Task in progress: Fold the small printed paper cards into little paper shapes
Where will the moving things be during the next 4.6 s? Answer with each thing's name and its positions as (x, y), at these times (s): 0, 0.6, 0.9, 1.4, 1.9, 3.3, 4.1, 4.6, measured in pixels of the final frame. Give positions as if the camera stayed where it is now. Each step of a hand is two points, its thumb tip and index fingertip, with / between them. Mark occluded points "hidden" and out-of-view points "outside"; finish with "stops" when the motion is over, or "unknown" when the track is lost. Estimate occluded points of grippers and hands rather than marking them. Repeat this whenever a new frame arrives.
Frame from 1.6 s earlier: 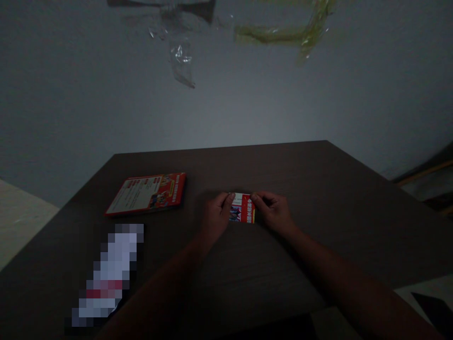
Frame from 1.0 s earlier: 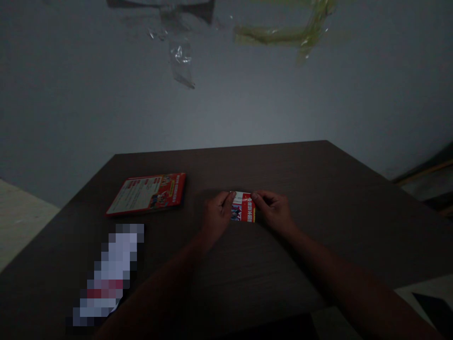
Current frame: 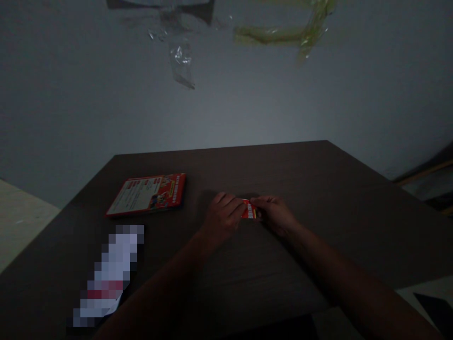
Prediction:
small red and white folded paper: (247, 209) (237, 204) (238, 206) (238, 211) (241, 211) (236, 214) stops
left hand: (242, 211)/(248, 208) (244, 204)/(242, 202) (245, 205)/(244, 203) (243, 203)/(241, 205) (238, 202)/(242, 204) (227, 186)/(224, 206) (226, 185)/(225, 203) (226, 186)/(224, 208)

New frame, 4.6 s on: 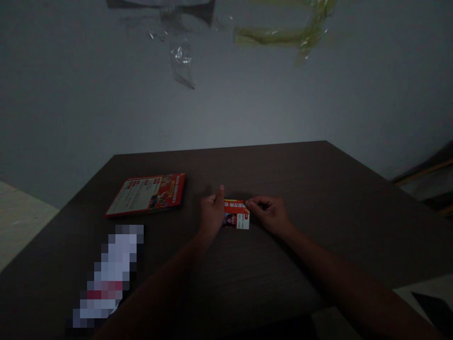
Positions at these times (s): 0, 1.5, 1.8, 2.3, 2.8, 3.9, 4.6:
small red and white folded paper: (236, 214) (244, 203) (244, 201) (237, 196) (243, 194) (241, 215) (242, 216)
left hand: (226, 187)/(223, 208) (242, 203)/(243, 212) (246, 209)/(245, 207) (233, 198)/(228, 195) (242, 209)/(243, 196) (243, 226)/(249, 221) (239, 220)/(245, 220)
right hand: (247, 203)/(245, 208) (256, 195)/(254, 202) (257, 194)/(255, 201) (249, 205)/(251, 213) (251, 203)/(254, 211) (253, 218)/(246, 214) (251, 218)/(247, 219)

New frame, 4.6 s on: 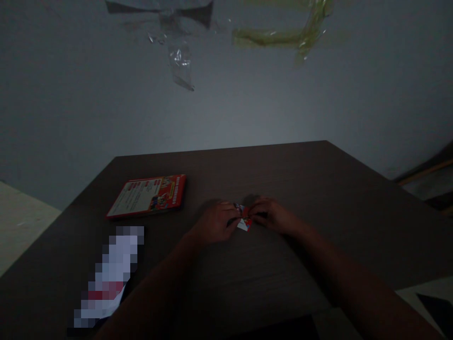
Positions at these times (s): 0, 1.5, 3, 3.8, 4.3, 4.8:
left hand: (239, 221)/(245, 221) (233, 220)/(233, 221) (241, 215)/(236, 217) (234, 209)/(229, 213) (235, 210)/(229, 214) (236, 221)/(239, 220)
right hand: (251, 219)/(247, 220) (251, 218)/(246, 218) (247, 216)/(249, 218) (246, 211)/(251, 216) (248, 210)/(250, 216) (249, 220)/(245, 219)

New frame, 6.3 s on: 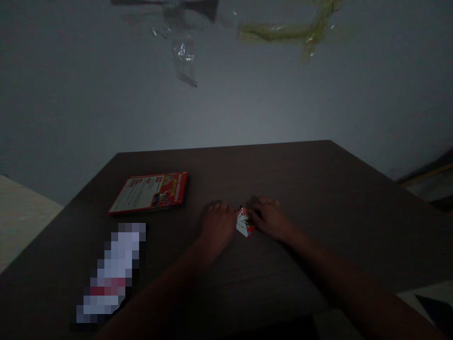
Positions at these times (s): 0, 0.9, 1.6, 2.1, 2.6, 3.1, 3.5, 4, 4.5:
right hand: (249, 211)/(253, 218) (251, 212)/(255, 220) (248, 211)/(252, 219) (248, 212)/(253, 218) (248, 211)/(253, 217) (249, 211)/(253, 216) (249, 213)/(243, 206) stops

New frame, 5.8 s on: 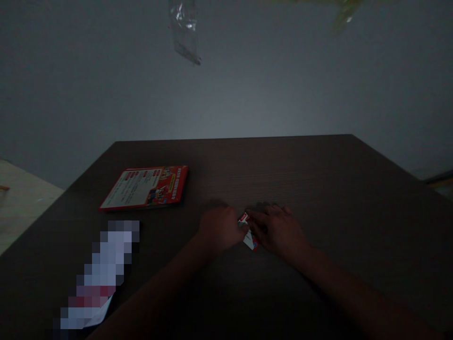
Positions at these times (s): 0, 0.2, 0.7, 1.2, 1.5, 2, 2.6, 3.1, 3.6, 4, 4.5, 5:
left hand: (247, 226)/(234, 224) (245, 226)/(233, 224) (236, 227)/(227, 229) (235, 228)/(232, 225) (246, 225)/(250, 222) (245, 225)/(248, 220) (246, 225)/(248, 220) (250, 227)/(247, 220) stops
right hand: (253, 224)/(247, 213) (253, 224)/(248, 213) (253, 223)/(248, 213) (253, 224)/(248, 213) (253, 224)/(249, 213) (255, 224)/(250, 208) (258, 224)/(252, 207) (258, 223)/(253, 207) (259, 224)/(255, 208) (259, 224)/(257, 211) stops

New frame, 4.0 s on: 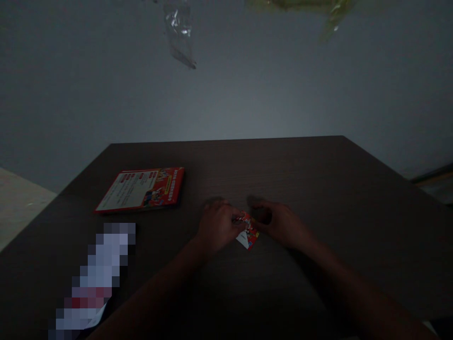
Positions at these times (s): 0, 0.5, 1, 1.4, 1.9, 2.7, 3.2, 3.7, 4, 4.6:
left hand: (246, 225)/(243, 220) (245, 225)/(242, 220) (246, 225)/(243, 219) (246, 225)/(242, 218) (246, 225)/(241, 220) (246, 225)/(243, 220) (246, 225)/(243, 220) (246, 225)/(243, 220) (239, 220)/(243, 220) (235, 218)/(244, 216)
right hand: (254, 223)/(252, 210) (254, 223)/(253, 210) (254, 222)/(253, 210) (258, 223)/(255, 210) (259, 223)/(256, 209) (264, 224)/(258, 215) (266, 225)/(260, 220) (264, 226)/(260, 220) (262, 225)/(254, 223) (258, 222)/(251, 220)

